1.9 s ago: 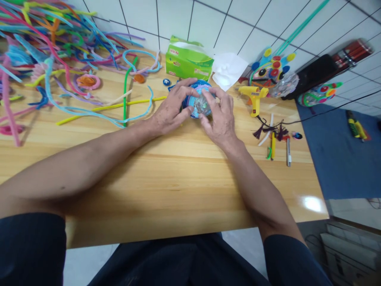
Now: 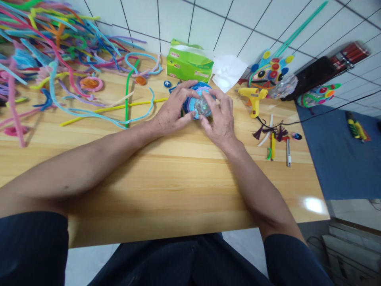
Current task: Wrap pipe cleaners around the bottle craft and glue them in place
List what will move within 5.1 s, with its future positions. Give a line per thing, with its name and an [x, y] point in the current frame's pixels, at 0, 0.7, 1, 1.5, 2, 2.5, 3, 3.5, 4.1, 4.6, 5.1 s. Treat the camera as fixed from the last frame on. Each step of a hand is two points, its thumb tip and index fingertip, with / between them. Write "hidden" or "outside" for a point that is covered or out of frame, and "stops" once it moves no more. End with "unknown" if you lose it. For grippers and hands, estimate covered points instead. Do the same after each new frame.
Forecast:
light blue pipe cleaner: [202, 91] [219, 91] [216, 91] [217, 91] [205, 92] [216, 91] [208, 93] [206, 91] stops
left hand: [195, 116]/[198, 97] [196, 120]/[193, 85] [191, 109]/[193, 89] [196, 102]/[200, 85] [200, 103]/[201, 87] [198, 104]/[199, 87] [198, 105]/[198, 87] [199, 104]/[198, 86] [198, 100]/[195, 87] stops
right hand: [195, 116]/[197, 93] [200, 116]/[194, 94] [201, 117]/[193, 96] [201, 118]/[194, 94] [201, 119]/[202, 91] [203, 118]/[202, 94] [207, 112]/[203, 99] [207, 113]/[203, 95] [203, 116]/[200, 95] [197, 121]/[201, 94] [201, 118]/[199, 94]

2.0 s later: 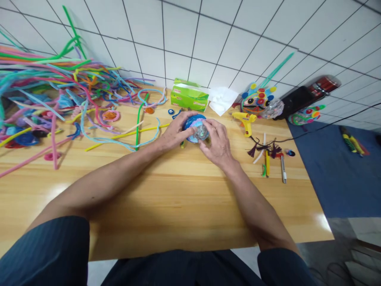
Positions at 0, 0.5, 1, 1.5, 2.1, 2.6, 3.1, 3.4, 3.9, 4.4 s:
light blue pipe cleaner: [202, 120] [211, 119] [204, 120] stops

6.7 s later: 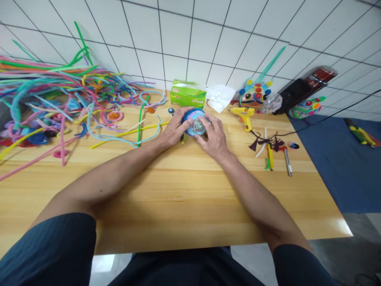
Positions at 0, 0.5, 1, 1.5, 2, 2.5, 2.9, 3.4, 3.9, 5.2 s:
light blue pipe cleaner: [201, 114] [200, 112] [200, 114] [201, 114] [209, 117] [216, 116] [216, 105] [219, 112] stops
right hand: [196, 135]/[195, 116] [196, 135]/[196, 117] [198, 134]/[198, 116] [199, 135]/[198, 118] [204, 131]/[209, 115] [197, 134]/[201, 115] [192, 137]/[193, 113] [195, 135]/[195, 114] stops

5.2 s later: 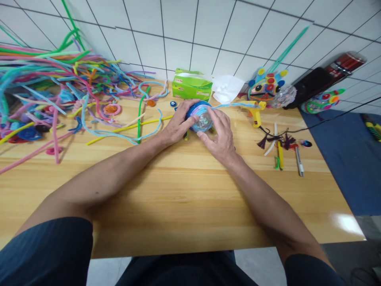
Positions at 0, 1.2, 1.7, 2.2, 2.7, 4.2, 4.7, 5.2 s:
yellow hot glue gun: [255, 109] [255, 109] [255, 109] [256, 109] [260, 112] [236, 106] stops
light blue pipe cleaner: [228, 106] [227, 105] [229, 100] [230, 102] [228, 100] [225, 95] [223, 98] [225, 95]
right hand: [198, 132]/[203, 107] [198, 133]/[203, 108] [210, 125]/[208, 112] [253, 116]/[260, 112] [249, 123]/[250, 121] [227, 115]/[229, 106] [224, 115]/[229, 104] [229, 115]/[230, 104]

